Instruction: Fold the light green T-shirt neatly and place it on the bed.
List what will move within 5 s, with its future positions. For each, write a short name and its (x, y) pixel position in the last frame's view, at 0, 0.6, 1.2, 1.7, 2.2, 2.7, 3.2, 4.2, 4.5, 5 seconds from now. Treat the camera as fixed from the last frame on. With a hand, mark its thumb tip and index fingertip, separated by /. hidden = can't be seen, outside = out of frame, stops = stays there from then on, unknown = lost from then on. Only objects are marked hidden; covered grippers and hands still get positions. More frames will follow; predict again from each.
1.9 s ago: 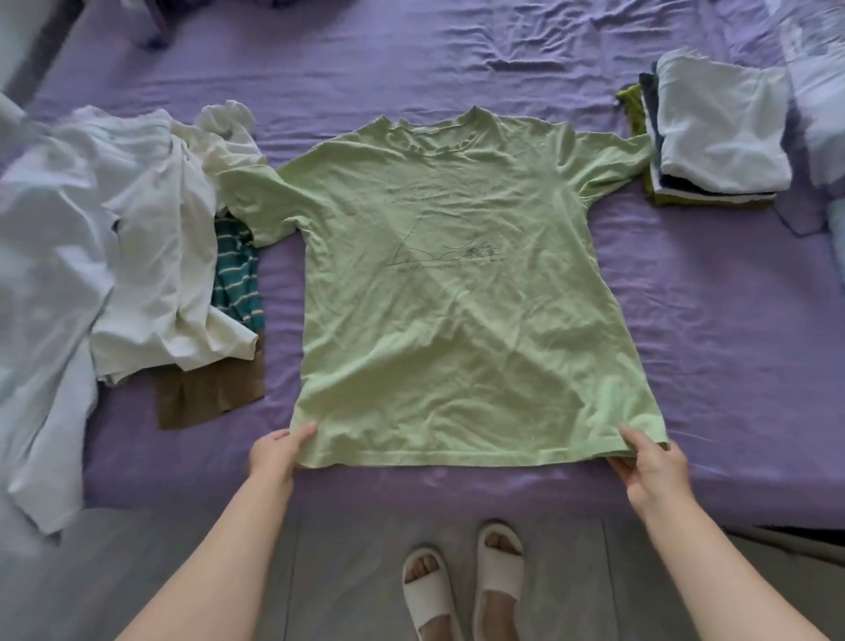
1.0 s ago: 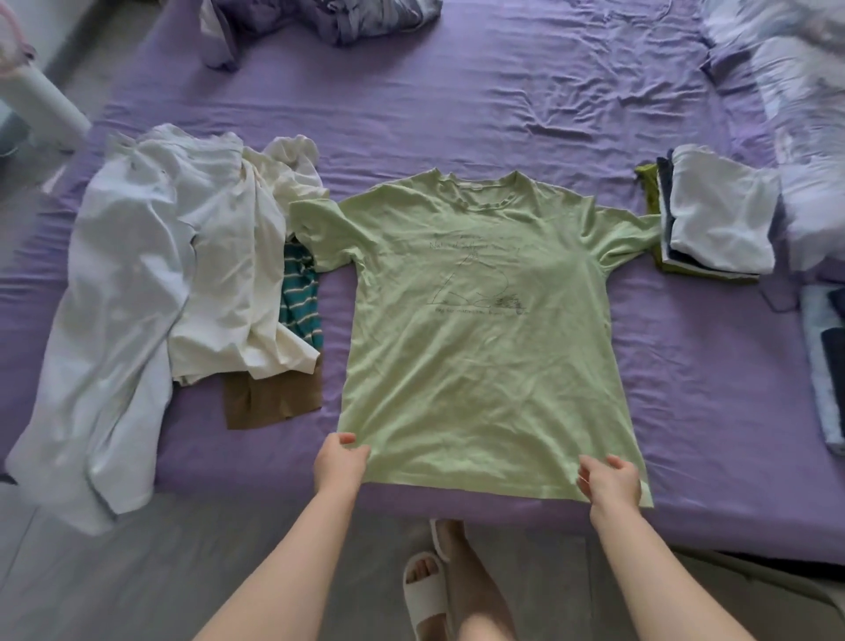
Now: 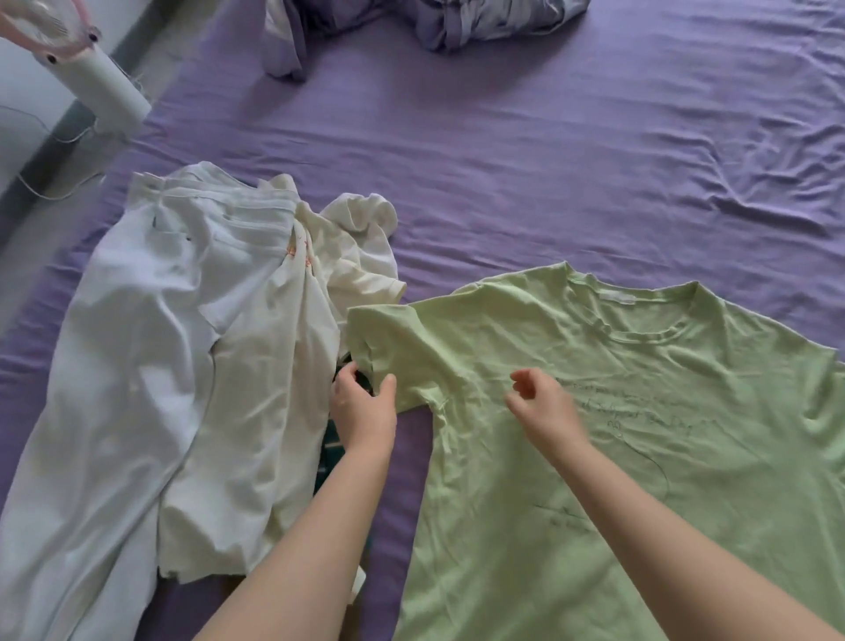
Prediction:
light green T-shirt: (627, 496) (608, 451) (617, 486) (621, 497) (626, 469) (670, 469) (667, 476) (601, 542) (601, 542) (623, 553)
left hand: (388, 374)/(357, 366) (395, 326)/(384, 330) (517, 391)/(512, 346) (586, 423)/(581, 386) (821, 489)/(795, 461) outside (825, 373)/outside (644, 567)/(615, 519) outside/(503, 634) outside
right hand: (508, 394)/(510, 376) (434, 376)/(446, 312) (554, 465)/(595, 417) (655, 469)/(653, 442) outside outside outside outside/(717, 602) outside outside

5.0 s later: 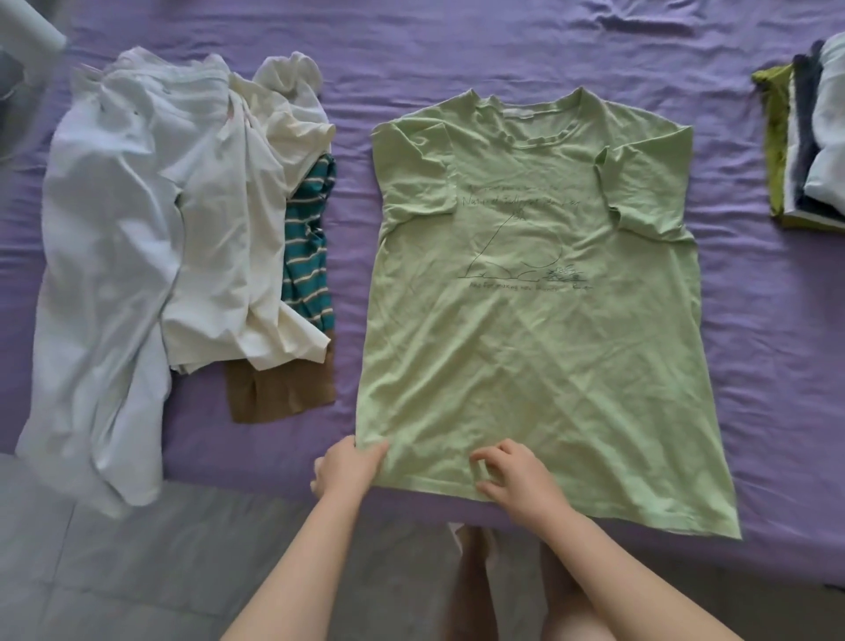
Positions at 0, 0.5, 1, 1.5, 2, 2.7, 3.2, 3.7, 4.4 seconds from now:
light green T-shirt: (535, 311) (537, 293) (538, 256) (519, 235) (513, 235) (508, 238) (487, 231) (487, 226) (500, 234)
left hand: (383, 439)/(366, 446) (393, 338)/(397, 342) (401, 203)/(410, 203) (384, 151)/(390, 146) (413, 128)/(402, 133) (540, 152)/(545, 151) (632, 161)/(645, 143) (637, 202)/(647, 191) (591, 186)/(583, 182)
right hand: (475, 481)/(468, 456) (536, 412)/(526, 406) (566, 233)/(571, 228) (550, 138)/(555, 140) (556, 132)/(550, 117) (632, 154)/(637, 147) (664, 150)/(687, 151) (661, 232)/(665, 236) (650, 184)/(663, 162)

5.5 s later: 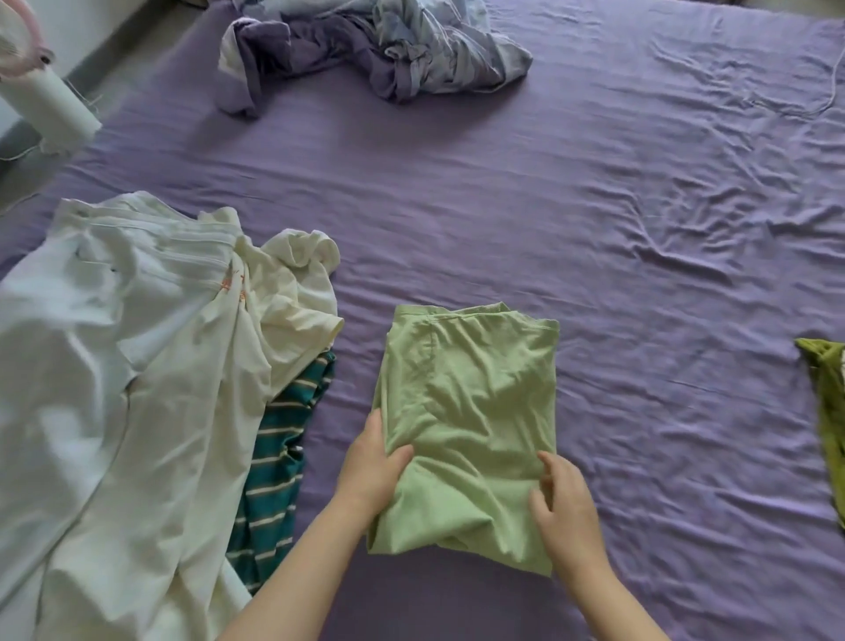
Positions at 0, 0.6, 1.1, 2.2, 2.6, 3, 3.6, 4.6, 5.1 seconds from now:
light green T-shirt: (469, 436) (491, 478) (533, 623) (516, 561) (829, 591) outside outside outside outside
left hand: (412, 445)/(394, 406) (424, 518)/(412, 516) outside (538, 508)/(507, 507) (778, 488)/(768, 491) outside outside outside outside
right hand: (535, 493)/(540, 456) (567, 539)/(562, 546) outside (581, 583)/(624, 546) (843, 584)/(797, 540) outside outside outside outside

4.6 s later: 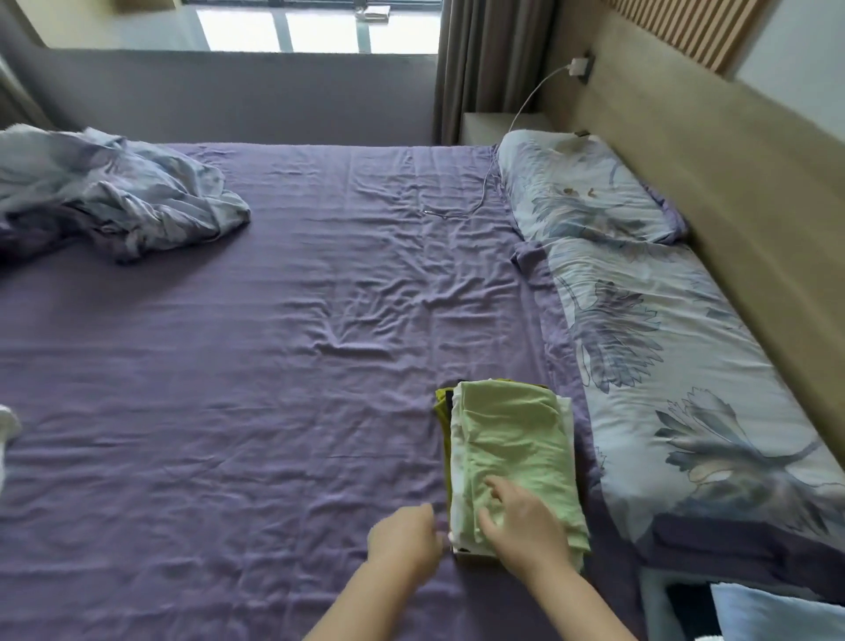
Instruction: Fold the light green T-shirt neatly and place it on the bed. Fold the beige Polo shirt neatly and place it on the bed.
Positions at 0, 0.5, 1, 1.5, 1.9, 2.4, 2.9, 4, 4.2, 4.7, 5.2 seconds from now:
left hand: (434, 526)/(425, 520) outside outside outside outside outside outside unknown
right hand: (478, 499)/(480, 471) outside outside outside outside outside outside unknown

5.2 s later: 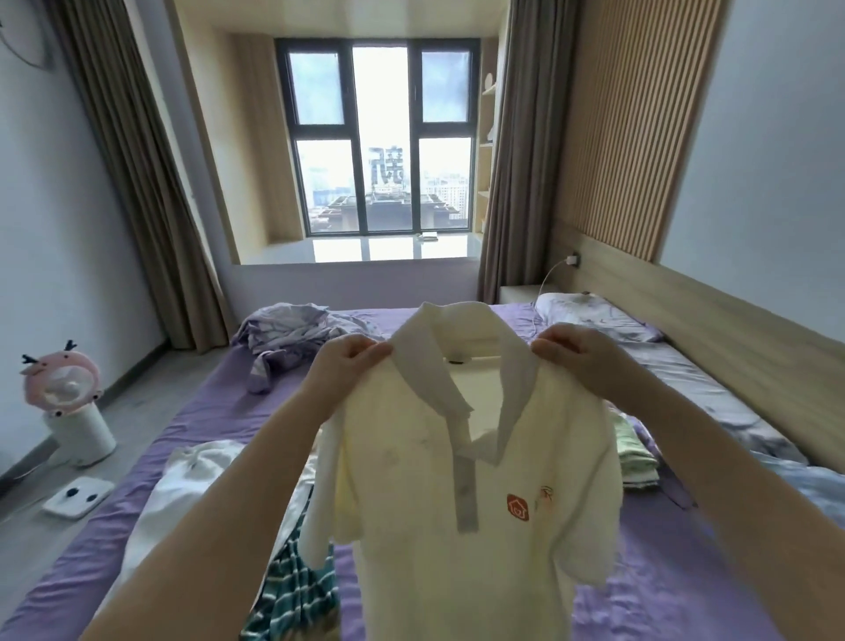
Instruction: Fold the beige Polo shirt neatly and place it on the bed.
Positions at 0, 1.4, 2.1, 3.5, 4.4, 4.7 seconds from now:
beige polo shirt: (462, 522) (485, 597) (479, 513) (468, 505) (478, 493) (481, 492)
left hand: (389, 344)/(382, 360) (427, 477)/(429, 480) (420, 420)/(425, 421) (518, 434)/(517, 426) (522, 428)/(517, 436) (517, 413)/(509, 422)
right hand: (531, 344)/(529, 355) (507, 471)/(512, 477) (503, 415)/(500, 415) (547, 446)/(551, 443) (554, 437)/(551, 424) (553, 441)/(557, 428)

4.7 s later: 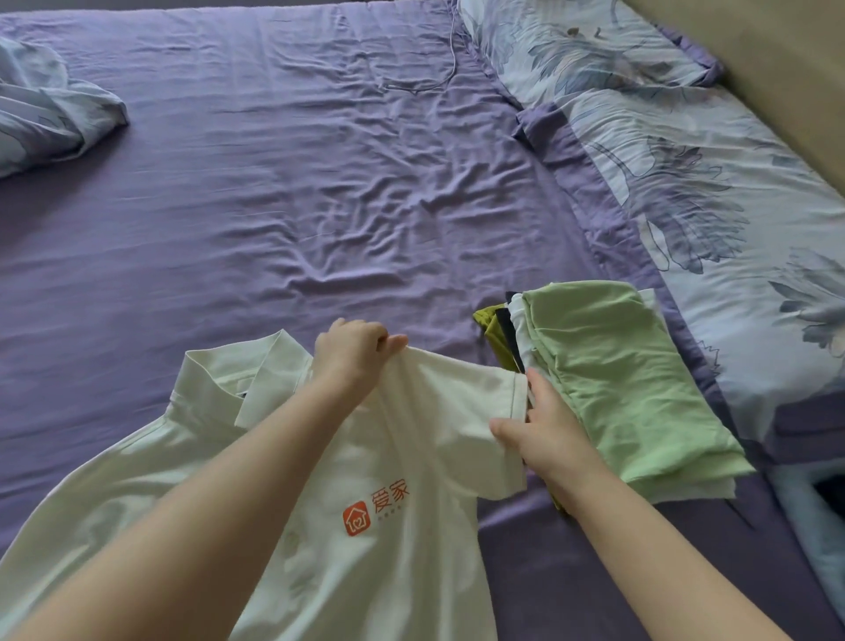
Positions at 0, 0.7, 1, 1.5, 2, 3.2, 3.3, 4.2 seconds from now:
beige polo shirt: (304, 568) (303, 602) (303, 602) (279, 583) (279, 560) (277, 563) (277, 569) (299, 559)
left hand: (401, 330)/(378, 358) (313, 469)/(329, 438) (137, 568)/(143, 532) outside (120, 380)/(101, 376) (102, 439)/(125, 460) (98, 446)/(123, 462) (152, 459)/(103, 426)
right hand: (492, 423)/(504, 368) (387, 449)/(381, 420) (225, 513)/(223, 502) (65, 482)/(57, 471) (240, 351)/(267, 326) (254, 367)/(283, 363) (265, 382)/(280, 381) (287, 395)/(315, 353)

